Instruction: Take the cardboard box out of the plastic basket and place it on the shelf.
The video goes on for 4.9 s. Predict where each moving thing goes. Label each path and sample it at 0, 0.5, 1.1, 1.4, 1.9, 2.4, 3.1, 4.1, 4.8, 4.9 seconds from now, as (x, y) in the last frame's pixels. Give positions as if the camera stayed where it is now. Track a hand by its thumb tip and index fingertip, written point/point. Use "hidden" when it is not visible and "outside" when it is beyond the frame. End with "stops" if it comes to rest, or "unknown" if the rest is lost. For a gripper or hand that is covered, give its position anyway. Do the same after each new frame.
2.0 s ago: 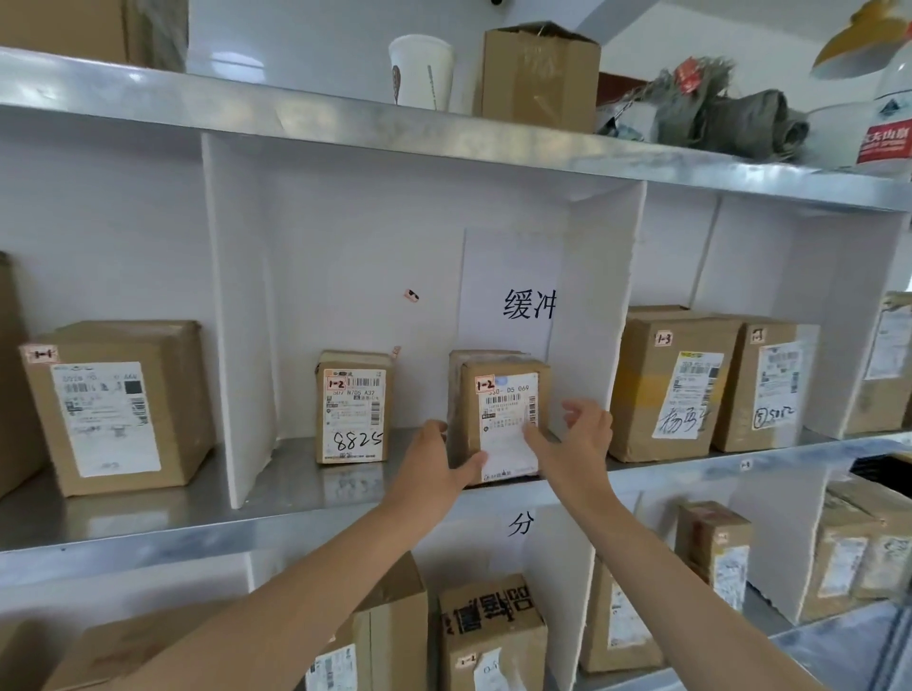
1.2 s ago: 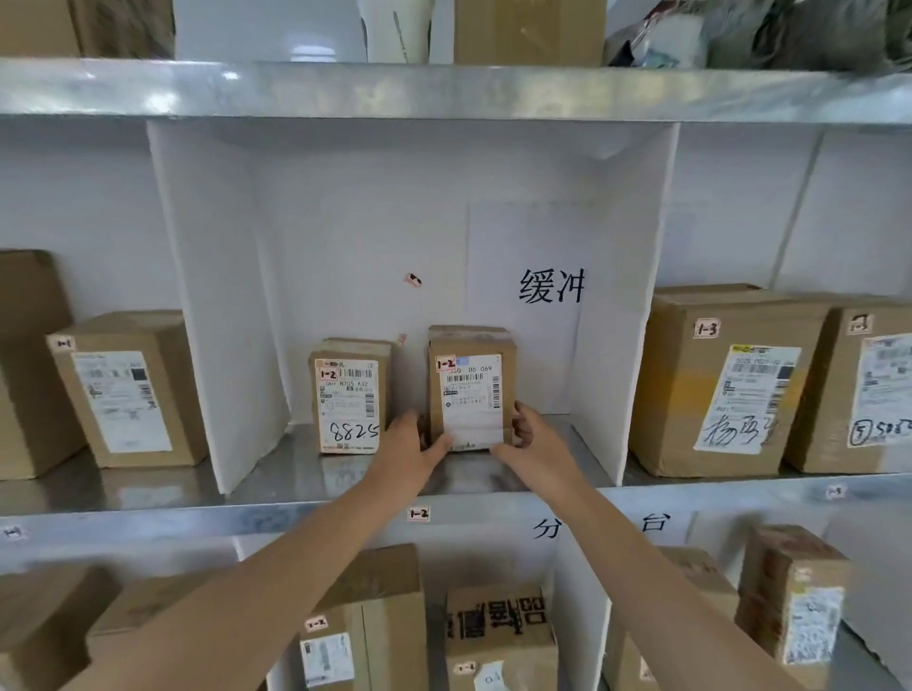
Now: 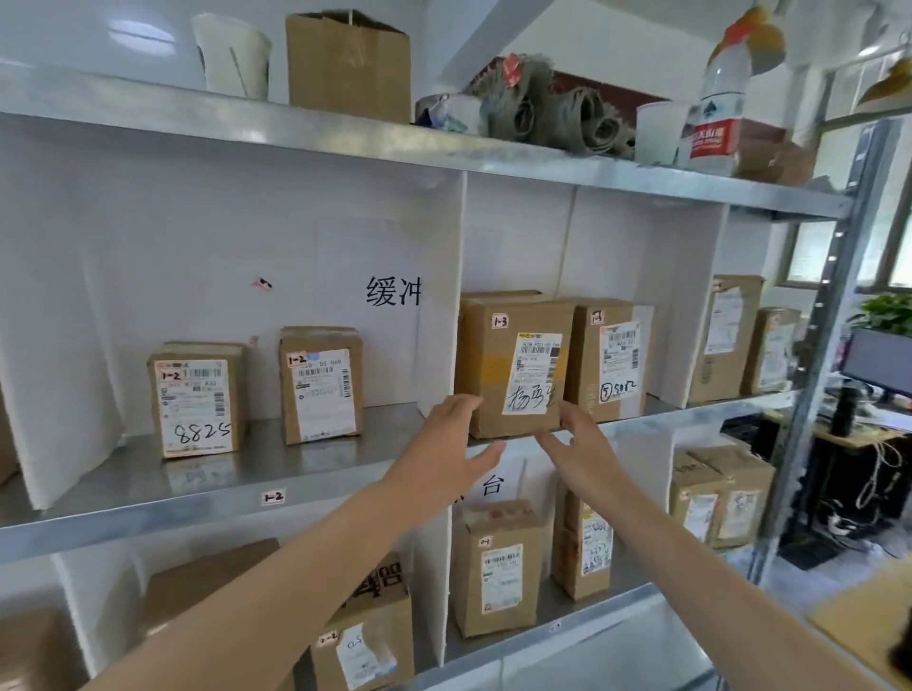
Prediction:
cardboard box with yellow tape: (513, 365) (519, 365) (494, 357) (496, 357) (488, 359) stops
cardboard box with white tape marked 5082: (610, 359) (610, 359) (610, 359) (610, 359) (610, 359) (605, 361) (589, 356) stops
left hand: (506, 436)/(486, 388) (516, 411)/(481, 386) (483, 374)/(472, 379) (498, 380)/(475, 393) (592, 379)/(564, 370) (596, 380)/(580, 397) (582, 385)/(557, 400) (759, 390)/(734, 360) (744, 372)/(716, 343) (735, 372)/(712, 344)
right hand: (535, 424)/(545, 398) (541, 396)/(554, 374) (540, 392)/(535, 383) (561, 407)/(551, 379) (640, 376)/(633, 354) (639, 380)/(633, 376) (627, 393)/(619, 393) (779, 388)/(788, 367) (731, 376)/(727, 364) (729, 372)/(724, 359)

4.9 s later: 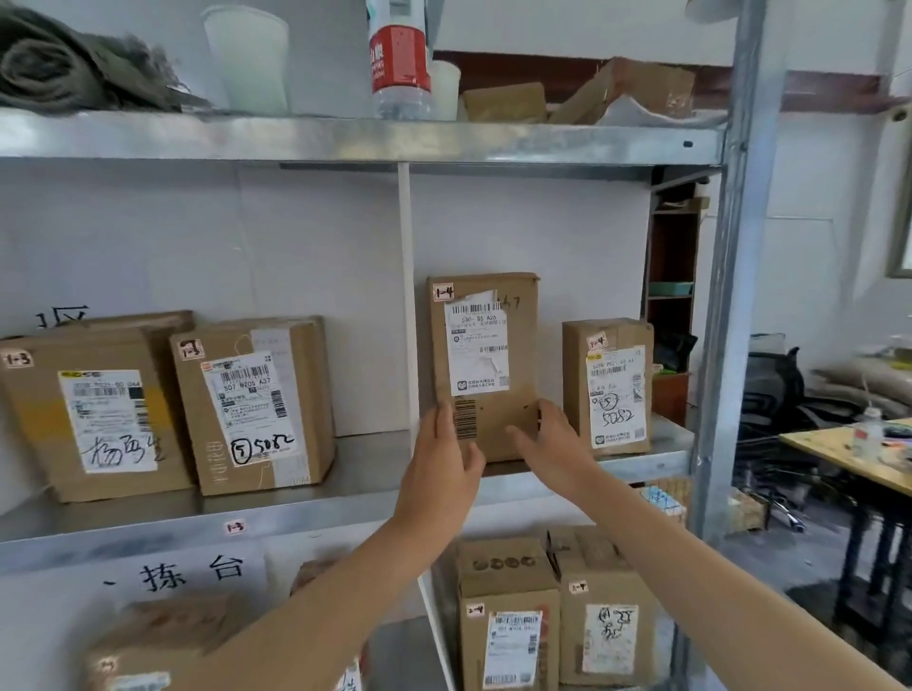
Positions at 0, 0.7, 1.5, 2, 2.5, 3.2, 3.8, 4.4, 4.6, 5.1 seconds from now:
small cardboard box marked 5082: (608, 386) (608, 386) (582, 384) (567, 376) (570, 381) hidden hidden hidden hidden hidden
left hand: (477, 433)/(450, 386) (538, 429)/(518, 379) (586, 441)/(570, 416) (583, 456)/(537, 410) (536, 529)/(528, 478) outside outside outside outside outside
right hand: (510, 427)/(530, 404) (579, 393)/(589, 362) (581, 425)/(611, 401) (559, 429)/(594, 409) (537, 519)/(550, 465) outside outside outside outside outside

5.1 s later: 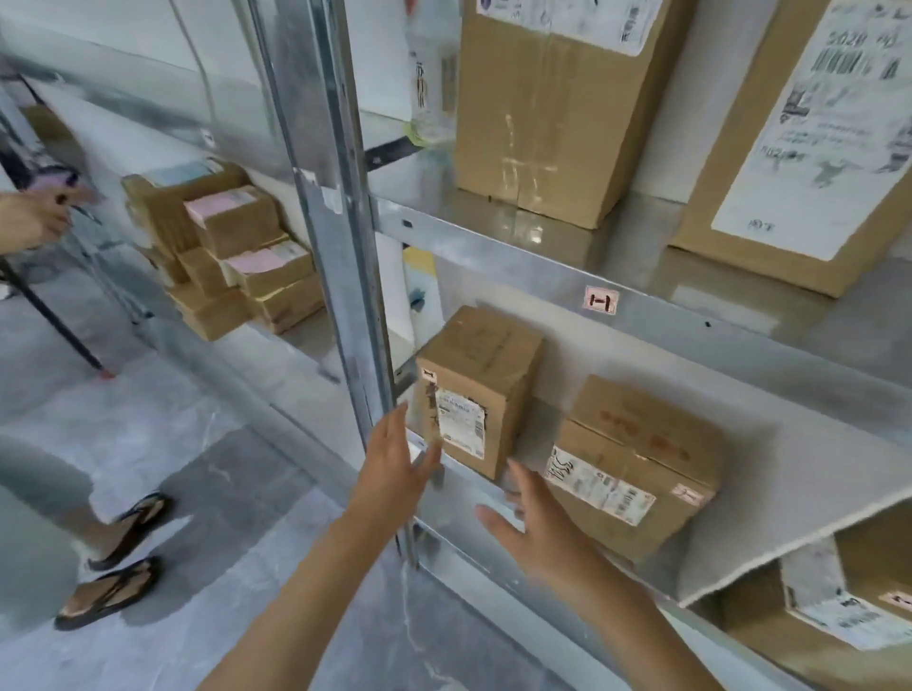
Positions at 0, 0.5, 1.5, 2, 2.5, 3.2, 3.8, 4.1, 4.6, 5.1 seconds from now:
cardboard box with wide narrow label: (634, 467) (634, 467) (626, 469) (615, 448) (598, 423) stops
cardboard box with vertical tape seam: (834, 598) (834, 598) (834, 598) (834, 598) (834, 598) (834, 598) outside (893, 585) (885, 571) (886, 574)
left hand: (438, 437)/(404, 402) (450, 411)/(440, 383) (498, 466)/(507, 450) (533, 465)/(534, 459) (535, 486)/(529, 476) (732, 649)/(749, 605) (870, 670)/(825, 546) (844, 601)/(812, 523) (829, 592)/(793, 566) outside
right hand: (476, 503)/(503, 450) (467, 440)/(500, 408) (632, 554)/(638, 539) (589, 485)/(653, 491) (586, 505)/(626, 512) outside (899, 680)/outside (907, 638)/outside (900, 666)/outside outside

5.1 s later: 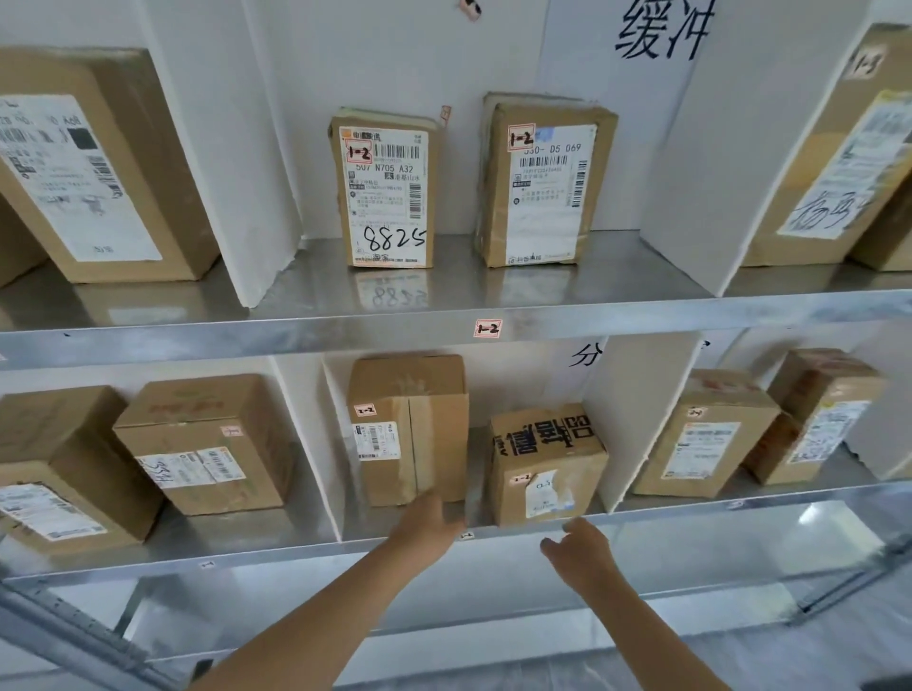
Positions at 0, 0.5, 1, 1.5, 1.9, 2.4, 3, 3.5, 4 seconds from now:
small cardboard box with bold black print: (546, 463) (536, 453) (517, 432) stops
small cardboard box with red-lettered tape: (704, 435) (704, 435) (704, 435) (704, 435) (704, 435) (704, 435) (704, 435) (712, 433) (692, 406)
left hand: (468, 515)/(449, 517) (503, 473)/(494, 490) (504, 461)/(493, 467) (510, 481)/(499, 466) (616, 496)/(601, 444) (724, 511)/(700, 450) (776, 508)/(731, 458) (711, 488)/(673, 449) (705, 463)/(663, 423)
right hand: (544, 540)/(561, 522) (551, 485)/(579, 462) (534, 458)/(561, 447) (573, 505)/(595, 467) (659, 544)/(698, 483) (758, 560)/(790, 497) (848, 505)/(848, 445) (758, 467)/(773, 433) (729, 439)/(721, 398)

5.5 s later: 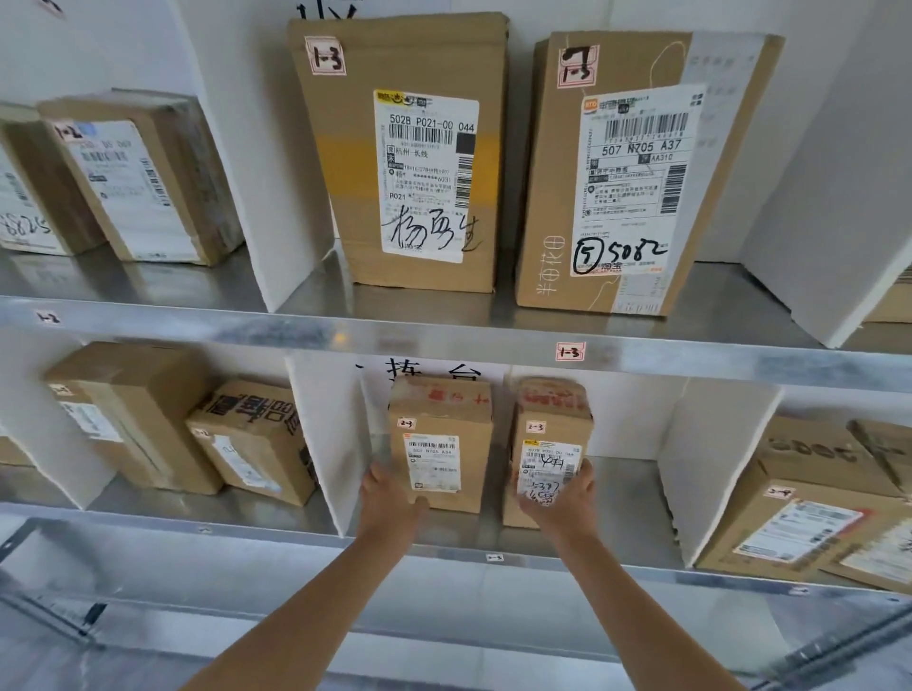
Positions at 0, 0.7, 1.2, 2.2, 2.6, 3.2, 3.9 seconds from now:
narrow cardboard box with red-printed tape: (547, 452) (528, 440) stops
cardboard box with four printed circles: (798, 506) (798, 506) (798, 506) (784, 497) (752, 486) (746, 465) (743, 465)
cardboard box printed ST: (881, 513) (881, 513) (881, 513) (881, 513) (881, 513) (881, 513) (895, 478)
left hand: (423, 496)/(378, 459) (420, 514)/(402, 470) (626, 558)/(619, 507) (803, 577)/(760, 500) (785, 541)/(745, 499) (762, 504)/(727, 476) (757, 491)/(725, 468)
right hand: (516, 499)/(573, 456) (540, 520)/(579, 478) (615, 552)/(633, 513) (881, 588)/(901, 549) (814, 551)/(836, 527) (848, 579)/(848, 576) (900, 540)/outside

